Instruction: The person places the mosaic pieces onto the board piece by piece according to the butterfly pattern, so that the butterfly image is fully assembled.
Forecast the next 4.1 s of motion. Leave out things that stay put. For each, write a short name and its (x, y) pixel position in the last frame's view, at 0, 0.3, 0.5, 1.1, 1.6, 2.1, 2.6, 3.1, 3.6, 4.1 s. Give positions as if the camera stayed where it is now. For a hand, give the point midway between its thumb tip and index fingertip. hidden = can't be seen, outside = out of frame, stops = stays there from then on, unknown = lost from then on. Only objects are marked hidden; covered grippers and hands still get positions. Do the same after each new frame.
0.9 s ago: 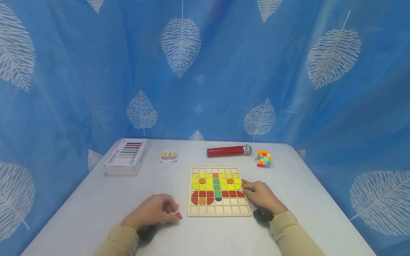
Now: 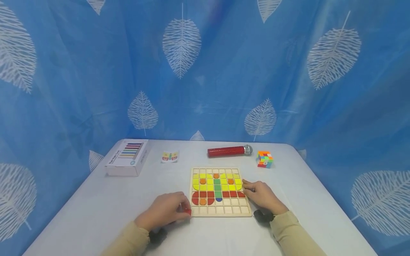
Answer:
red quarter-circle mosaic piece: (188, 212) (206, 205) (219, 203) (227, 202) (228, 205) (229, 204) (230, 204) (228, 201) stops
left hand: (191, 217) (209, 212) (220, 208) (229, 207) (229, 206) (226, 203) (230, 204) (218, 201) (176, 205) (180, 208)

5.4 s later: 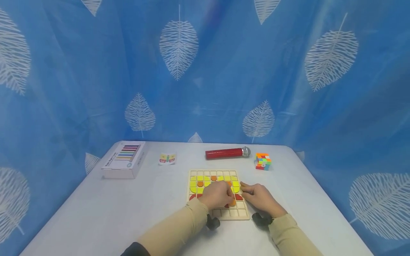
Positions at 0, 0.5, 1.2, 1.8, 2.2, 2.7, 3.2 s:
red quarter-circle mosaic piece: (168, 224) (168, 224) (168, 224) (168, 224) (191, 214) (237, 206) (241, 203)
left hand: (233, 203) (235, 205) (167, 211) (171, 226) (194, 219) (239, 211) (243, 208)

